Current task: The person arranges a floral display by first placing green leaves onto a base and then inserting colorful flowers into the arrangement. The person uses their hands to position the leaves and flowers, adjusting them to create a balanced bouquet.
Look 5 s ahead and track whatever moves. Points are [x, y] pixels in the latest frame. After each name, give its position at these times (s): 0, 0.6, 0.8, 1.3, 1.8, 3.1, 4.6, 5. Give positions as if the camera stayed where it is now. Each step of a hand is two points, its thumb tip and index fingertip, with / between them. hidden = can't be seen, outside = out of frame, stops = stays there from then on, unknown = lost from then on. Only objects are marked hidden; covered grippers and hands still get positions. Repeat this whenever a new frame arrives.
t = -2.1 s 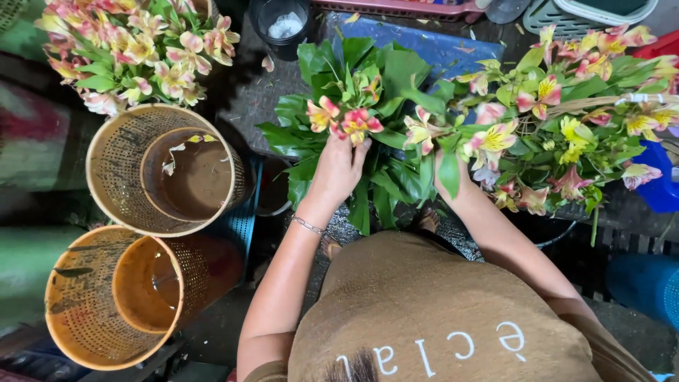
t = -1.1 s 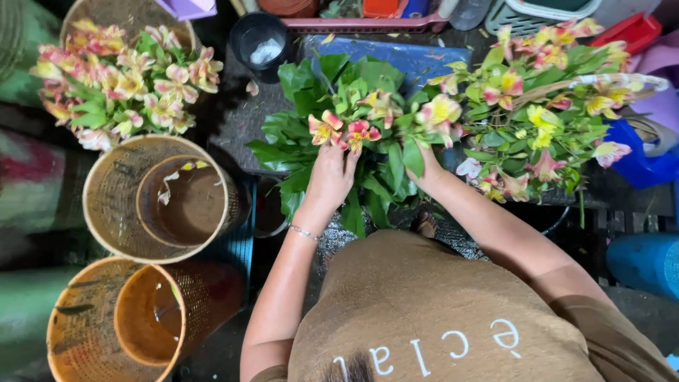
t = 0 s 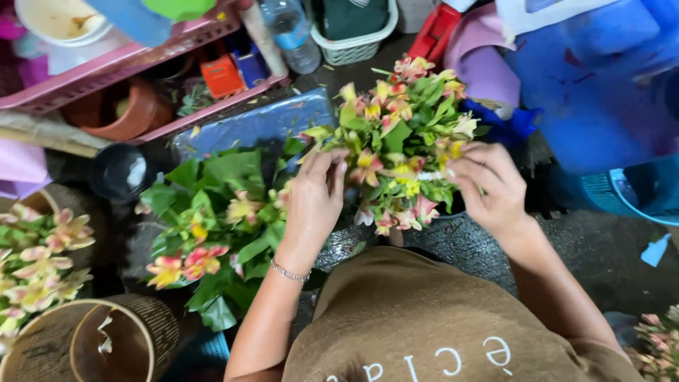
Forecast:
wicker flower basket with handle: [403, 149] [429, 147] [431, 150] [435, 146] [398, 135] [377, 140] stops
yellow and red flower stem: [366, 167] [415, 110] [415, 107] [431, 57] [322, 37] [140, 308] [154, 291] [155, 298]
left hand: [346, 167]/[349, 156] [420, 127]/[411, 95] [407, 118]/[405, 116] [415, 71]/[417, 70] [300, 75]/[290, 65] [130, 312]/[136, 287] [201, 311]/[200, 315] [341, 242]/[347, 210]
right hand: [447, 173]/[447, 163] [473, 190]/[471, 183] [475, 193]/[470, 184] [480, 185]/[472, 176] [457, 144]/[457, 98] [235, 276]/[229, 271] [336, 229]/[331, 230] [511, 174]/[503, 171]

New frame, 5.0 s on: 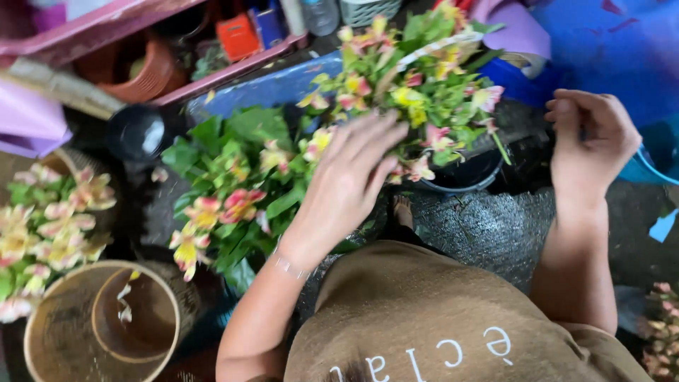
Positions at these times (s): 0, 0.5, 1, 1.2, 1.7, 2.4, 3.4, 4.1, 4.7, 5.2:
wicker flower basket with handle: [412, 93] [426, 97] [419, 110] [419, 101] [407, 94] [407, 94] [407, 94] [407, 94] [423, 95] [423, 97]
small pink and cream flower stem: hidden [430, 153] [430, 193] [429, 206] [495, 212] [233, 329] [301, 228] [275, 248] stops
white and pink flower stem: [368, 168] [368, 168] [368, 168] [368, 168] [368, 168] [368, 168] [368, 168] [368, 168] [393, 165] [418, 161]
left hand: [396, 163]/[403, 127] [442, 79]/[462, 54] [454, 159]/[483, 135] [457, 147]/[483, 122] [405, 141]/[447, 125] [227, 289]/[222, 269] [273, 230]/[272, 222] [238, 242]/[237, 226] [406, 89]/[408, 44] [422, 100]/[439, 68]
right hand: [565, 98]/[556, 96] [445, 165]/[435, 162] [411, 175]/[409, 173] [409, 178]/[407, 177] [470, 190]/[458, 188] [328, 228]/[321, 232] [333, 234]/[326, 236] [426, 116]/[422, 123] [377, 152]/[386, 159] [398, 158]/[406, 148]

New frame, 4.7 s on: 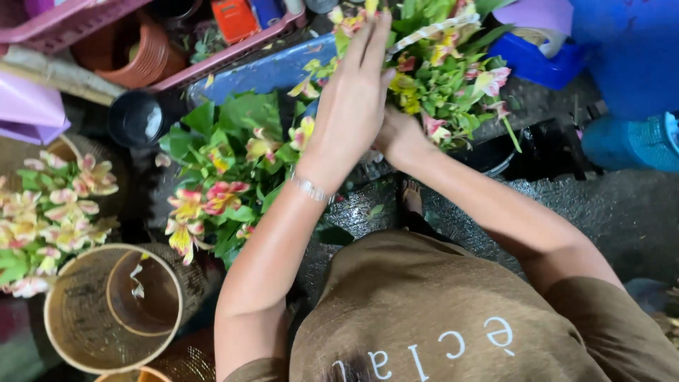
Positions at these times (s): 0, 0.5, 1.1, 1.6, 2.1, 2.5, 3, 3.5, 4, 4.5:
wicker flower basket with handle: [419, 74] [421, 77] [415, 75] [415, 75] [415, 75] [415, 75] [415, 75] [415, 75] [416, 76] [443, 108]
white and pink flower stem: [385, 150] [407, 147] [371, 197] [312, 206] [313, 195] [319, 193] [323, 194] [322, 197] stops
left hand: [388, 71]/[387, 20] [408, 82]/[426, 46] [201, 254]/[200, 239] [174, 329]/[169, 317] [189, 317]/[182, 305] [194, 305]/[187, 292] [217, 292]/[212, 279] [350, 175]/[364, 156] [434, 76]/[445, 54] [469, 174]/[491, 160]
right hand: [370, 136]/[378, 143] [388, 143]/[396, 133] [356, 207]/[356, 196] [303, 201]/[302, 185] [291, 193]/[299, 183] [293, 193]/[304, 179] [310, 192]/[308, 173] [506, 91]/[504, 94] [508, 90]/[505, 86] [559, 52]/[556, 50]

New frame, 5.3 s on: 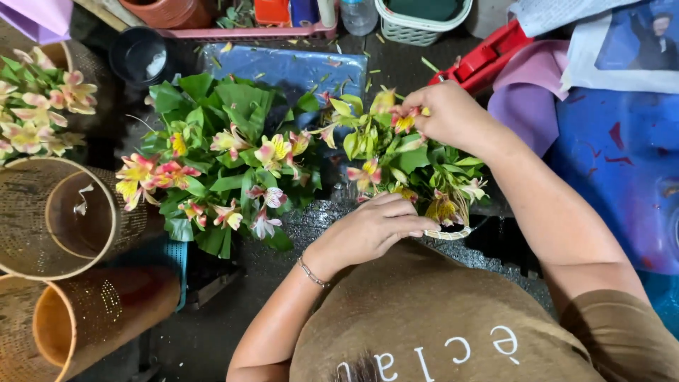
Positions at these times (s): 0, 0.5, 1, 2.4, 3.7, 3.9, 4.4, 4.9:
wicker flower basket with handle: [414, 164] [410, 141] [396, 154] [396, 154] [396, 149] [415, 153] [429, 174] [429, 172]
coral and yellow flower stem: [398, 115] [564, 28] [338, 101] [196, 102] [191, 109] stops
light green leafy stem: [350, 122] [350, 122] [350, 122] [350, 122] [350, 122] [350, 122] [379, 117] [385, 121]
left hand: [416, 231]/[435, 224] [371, 155]/[375, 132] [303, 188]/[314, 178] [177, 215]/[165, 193] [324, 131]/[329, 107] [323, 119]/[341, 98] [392, 150]/[390, 117] [366, 145]/[392, 125]
right hand: [413, 119]/[397, 114] [569, 26]/[559, 9] [437, 142]/[396, 59] [234, 117]/[216, 95] [396, 140]/[388, 120] [426, 157]/[413, 143] [464, 236]/[451, 222] [466, 233]/[454, 219]

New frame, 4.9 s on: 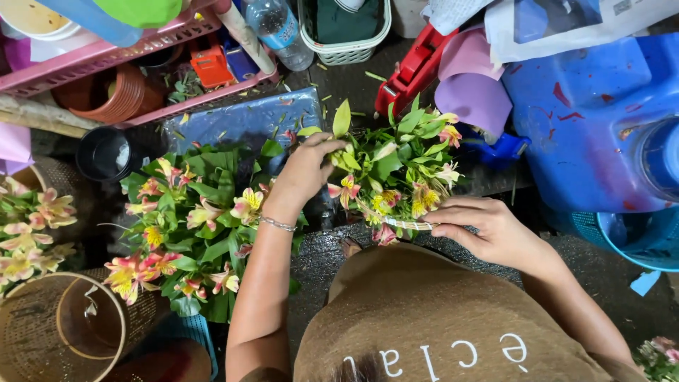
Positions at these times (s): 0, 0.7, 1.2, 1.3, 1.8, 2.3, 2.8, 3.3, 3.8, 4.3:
wicker flower basket with handle: [398, 175] [365, 159] [356, 150] [356, 150] [356, 150] [356, 150] [356, 150] [356, 150] [356, 150] [372, 160]
light green leafy stem: [337, 143] [245, 117] [380, 212] [390, 182] [325, 197] [250, 252] [266, 245] [253, 242] hidden hidden
left hand: [328, 170]/[346, 144] [240, 135]/[254, 120] [329, 254]/[332, 248] [317, 273]/[278, 248] [220, 291]/[215, 281] [201, 315]/[200, 300] [202, 308]/[203, 296] [199, 314]/[201, 301] [219, 304]/[225, 292] [365, 172]/[381, 137]
right hand: [436, 230]/[421, 220] [395, 177]/[386, 156] [366, 201]/[363, 196] [361, 192]/[352, 174] [271, 230]/[269, 222] [211, 257]/[209, 248] [241, 231]/[239, 210] [248, 231]/[245, 224] [304, 243]/[299, 239] [445, 211]/[445, 205]

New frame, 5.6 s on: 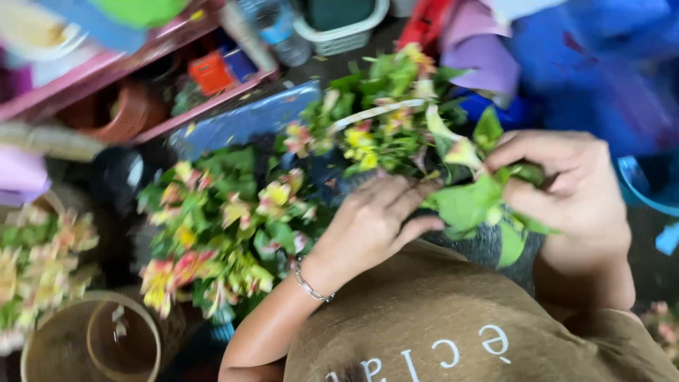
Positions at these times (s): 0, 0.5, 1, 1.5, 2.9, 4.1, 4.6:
wicker flower basket with handle: [377, 127] [377, 127] [377, 127] [377, 127] [377, 127] [379, 159] [379, 166]
green leafy stem with pale buds: [483, 186] [238, 335] [181, 315] [199, 259] [169, 245] [155, 231] [155, 231]
left hand: [437, 228]/[430, 184] [233, 334]/[229, 322] [190, 319]/[175, 307] [206, 282]/[190, 262] [186, 279]/[163, 253] [370, 247]/[392, 225] [368, 250]/[392, 234]
right hand: [501, 183]/[483, 173] [275, 259]/[265, 259] [229, 311]/[217, 309] [226, 303]/[214, 298] [250, 274]/[245, 268] [433, 139]/[433, 135] [382, 135]/[402, 114]

